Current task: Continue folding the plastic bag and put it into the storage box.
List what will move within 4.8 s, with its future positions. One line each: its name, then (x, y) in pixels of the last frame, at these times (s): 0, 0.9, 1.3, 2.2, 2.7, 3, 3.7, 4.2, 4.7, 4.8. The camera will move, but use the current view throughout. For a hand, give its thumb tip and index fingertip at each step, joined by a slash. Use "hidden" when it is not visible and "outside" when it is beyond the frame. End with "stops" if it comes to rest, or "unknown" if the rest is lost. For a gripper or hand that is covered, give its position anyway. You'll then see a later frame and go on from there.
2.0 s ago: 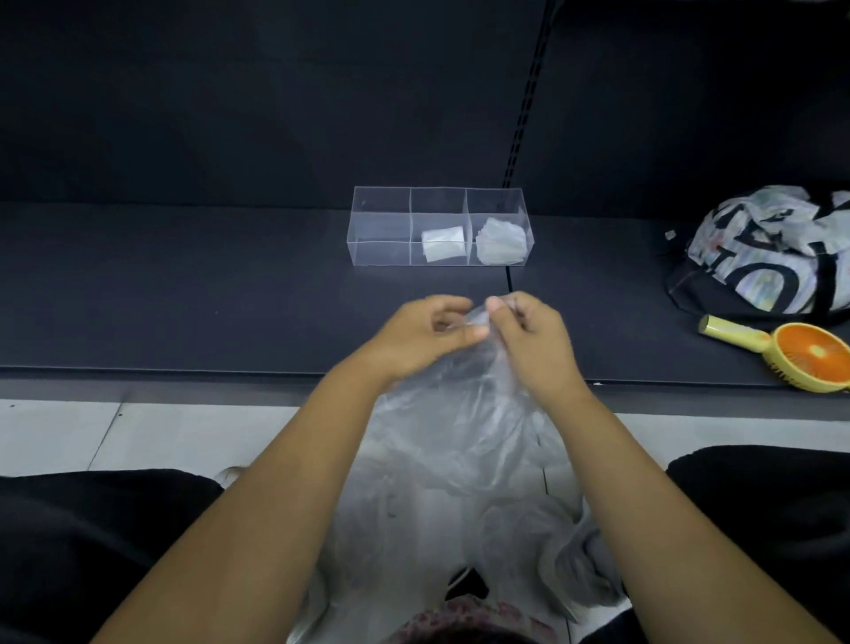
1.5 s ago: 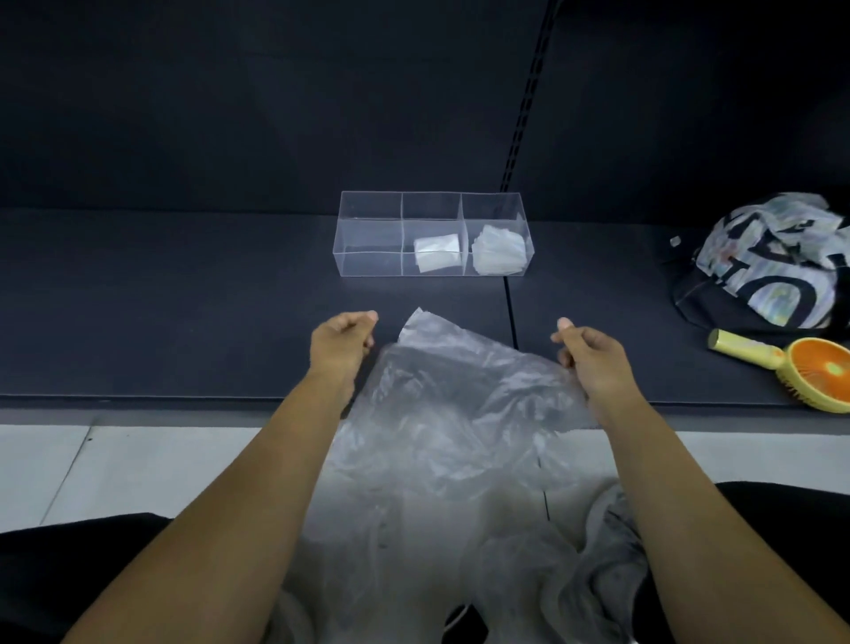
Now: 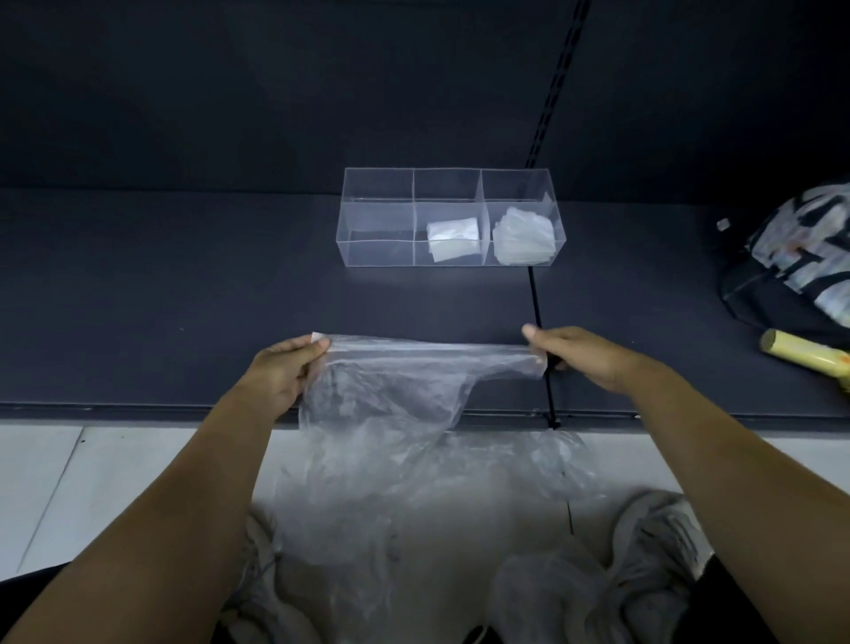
translucent plastic bag: (398, 392) (391, 337) (391, 336) (435, 354) (425, 351) (423, 354) (441, 357) (434, 349) (445, 344) (446, 348)
left hand: (331, 343)/(329, 338) (322, 408)/(330, 430) (348, 406)/(351, 420) (371, 383)/(367, 401) (340, 348)/(342, 346) (386, 360)/(362, 323) (392, 331)/(364, 296) (401, 322)/(367, 287) (407, 393)/(387, 357) (407, 395)/(387, 352)
right hand: (522, 330)/(519, 356) (444, 390)/(441, 364) (443, 370)/(439, 372) (588, 387)/(585, 397) (505, 356)/(501, 339) (411, 384)/(430, 342) (547, 285)/(542, 304) (497, 284)/(504, 270) (463, 387)/(480, 343) (517, 380)/(536, 341)

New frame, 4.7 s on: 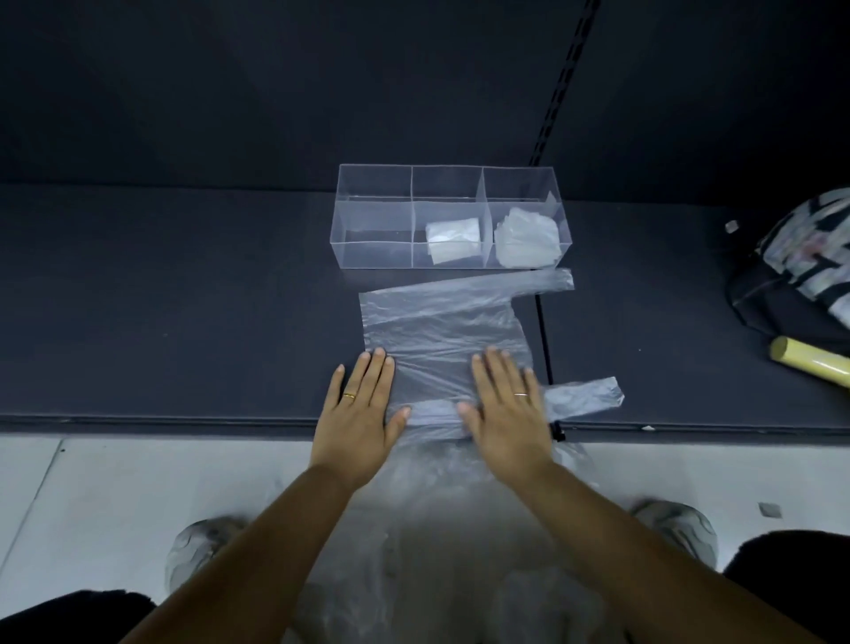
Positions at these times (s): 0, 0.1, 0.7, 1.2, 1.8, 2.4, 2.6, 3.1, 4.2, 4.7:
translucent plastic bag: (445, 352) (446, 356) (451, 357) (427, 362) (432, 340) (442, 339) (424, 340) (435, 345) (441, 355) (431, 356)
left hand: (405, 404)/(384, 365) (406, 407)/(384, 360) (418, 431)/(418, 431) (337, 376)/(339, 376) (351, 310)/(344, 327) (413, 365)/(404, 315) (415, 363)/(394, 313) (420, 392)/(403, 337) (388, 362)/(385, 370) (307, 353)/(317, 355)
right hand: (464, 397)/(482, 351) (520, 389)/(540, 348) (431, 452)/(440, 405) (561, 366)/(564, 379) (552, 309)/(560, 336) (397, 325)/(397, 299) (424, 340)/(439, 303) (478, 393)/(483, 368) (482, 354)/(492, 360) (479, 340)/(483, 342)

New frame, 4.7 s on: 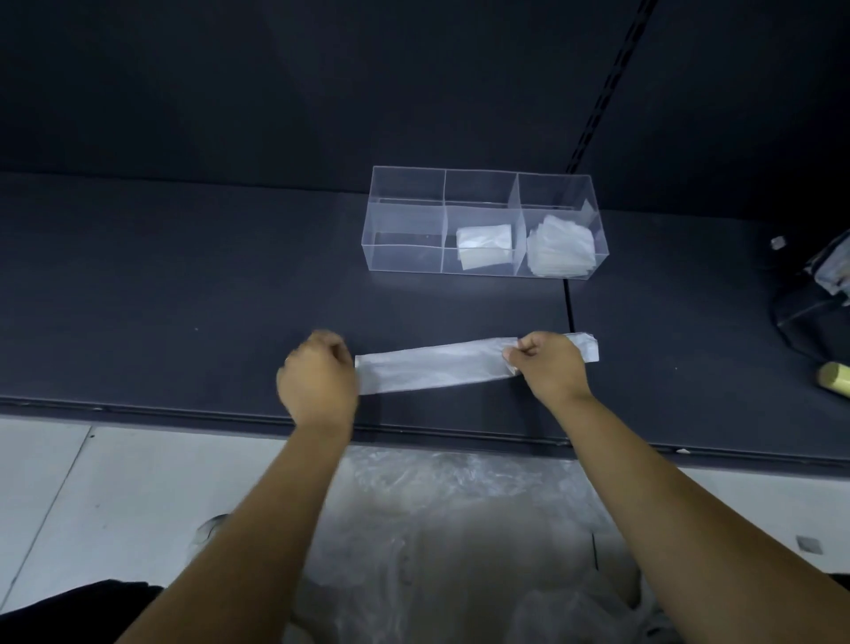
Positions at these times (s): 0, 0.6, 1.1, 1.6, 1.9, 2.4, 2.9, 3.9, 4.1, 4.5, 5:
translucent plastic bag: (458, 364) (473, 364) (488, 374) (477, 386) (460, 362) (460, 382) (456, 374) (445, 370) (447, 368) (443, 366) (441, 365)
left hand: (334, 355)/(344, 357) (467, 411)/(434, 355) (456, 407)/(442, 351) (546, 390)/(559, 364) (479, 357)/(500, 357) (415, 333)/(423, 334) (506, 454)/(494, 383) (422, 347)/(427, 343) (441, 378)/(431, 334) (451, 388)/(421, 332) (452, 357)/(410, 319)
right hand: (507, 350)/(512, 351) (579, 355)/(583, 342) (599, 391)/(603, 381) (586, 361)/(582, 365) (514, 405)/(497, 372) (507, 403)/(509, 396) (504, 397)/(509, 393) (464, 375)/(467, 369) (463, 371)/(466, 365) (477, 374)/(475, 371) (452, 367)/(463, 360)

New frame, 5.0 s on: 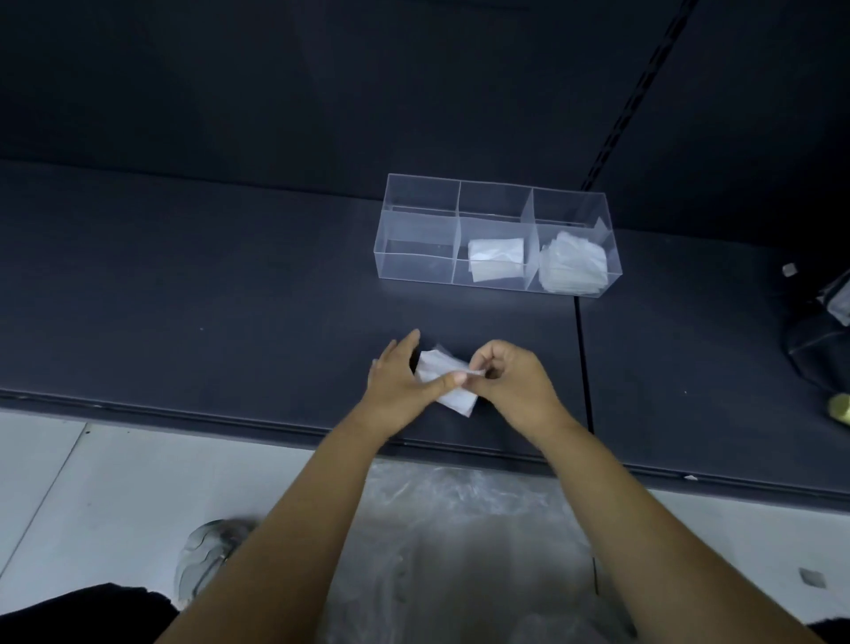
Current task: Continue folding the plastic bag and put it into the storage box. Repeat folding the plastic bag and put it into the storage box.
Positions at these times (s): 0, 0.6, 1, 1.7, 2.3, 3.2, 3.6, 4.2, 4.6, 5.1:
translucent plastic bag: (449, 378) (495, 242) (489, 259) stops
translucent plastic bag: hidden hidden hidden (488, 508) (536, 519) (662, 610) (569, 557) (568, 529) (552, 591) (501, 543)
left hand: (461, 372)/(419, 329) (463, 283)/(446, 240) (463, 295)/(445, 243) (451, 443)/(424, 388) (553, 484)/(540, 462) (650, 584)/(657, 577) outside/(619, 617) (522, 482)/(478, 508) (584, 477)/(567, 473) (418, 383)/(410, 407)
right hand: (461, 381)/(473, 375) (511, 234)/(519, 236) (526, 248)/(546, 218) (506, 515)/(543, 488) (592, 437)/(568, 456) (717, 443)/(640, 415) (600, 486)/(588, 434) (659, 430)/(668, 458) (625, 529)/(592, 525) (654, 468)/(664, 497)

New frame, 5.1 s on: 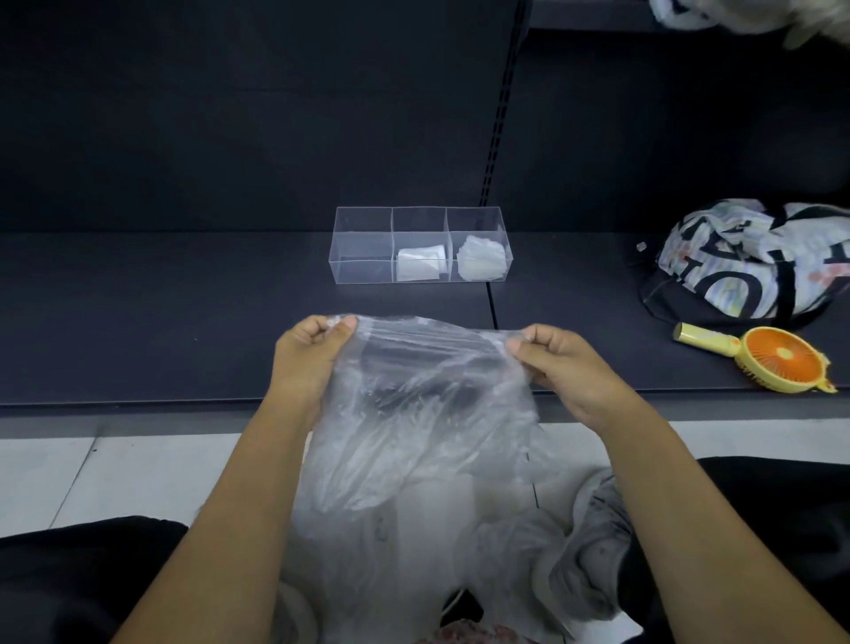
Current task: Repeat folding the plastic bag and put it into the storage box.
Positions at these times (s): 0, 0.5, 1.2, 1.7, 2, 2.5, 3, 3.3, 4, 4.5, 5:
translucent plastic bag: (418, 405) (446, 439) (385, 377) (377, 382) (387, 364) (393, 348) (391, 349) (402, 347) (417, 351) (412, 354) (408, 354)
left hand: (357, 318)/(352, 331) (477, 344)/(473, 334) (355, 303)/(358, 319) (322, 296)/(320, 310) (327, 296)/(327, 305) (318, 303)/(325, 322) (345, 381)/(343, 391) (330, 367)/(335, 382) (345, 363)/(342, 352) (380, 349)/(359, 321) (385, 332)/(367, 303)
right hand: (503, 345)/(508, 358) (477, 328)/(469, 349) (432, 391)/(432, 381) (479, 313)/(467, 338) (487, 287)/(472, 314) (497, 303)/(492, 306) (460, 373)/(466, 390) (500, 361)/(520, 380) (494, 350)/(494, 330) (431, 351)/(450, 321) (404, 329)/(415, 298)

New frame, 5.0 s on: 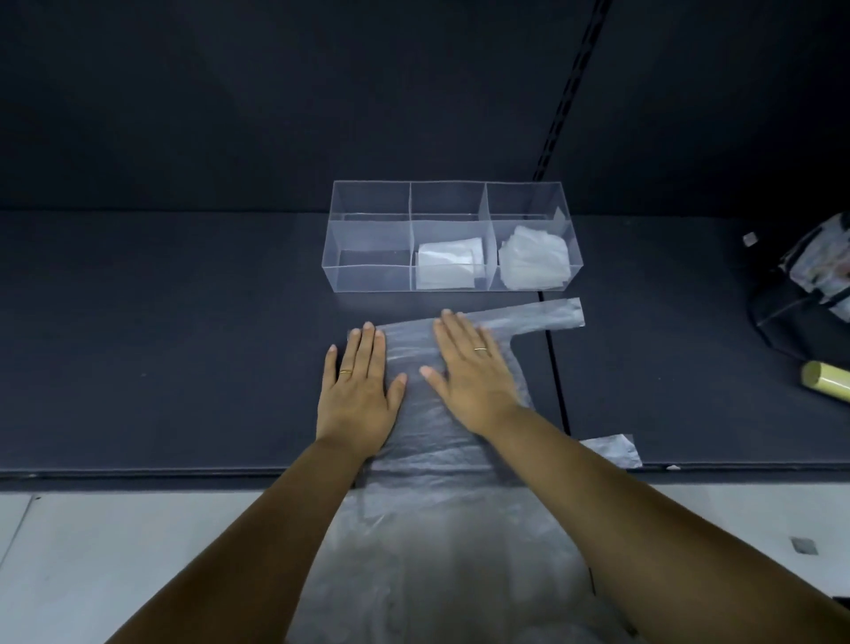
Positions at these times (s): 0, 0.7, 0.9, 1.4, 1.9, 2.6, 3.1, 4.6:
translucent plastic bag: (432, 398) (440, 400) (440, 398) (430, 385) (423, 372) (413, 370) (425, 372) (443, 394)
left hand: (400, 369)/(375, 325) (369, 532)/(400, 468) (383, 481)/(399, 454) (334, 396)/(340, 401) (322, 352)/(309, 351) (392, 408)/(361, 347) (414, 407)/(385, 361) (339, 392)/(350, 376)
right hand: (426, 362)/(441, 316) (432, 543)/(421, 477) (476, 491)/(472, 486) (568, 367)/(568, 376) (538, 324)/(548, 336) (393, 379)/(405, 332) (483, 424)/(488, 405) (491, 377)/(492, 387)

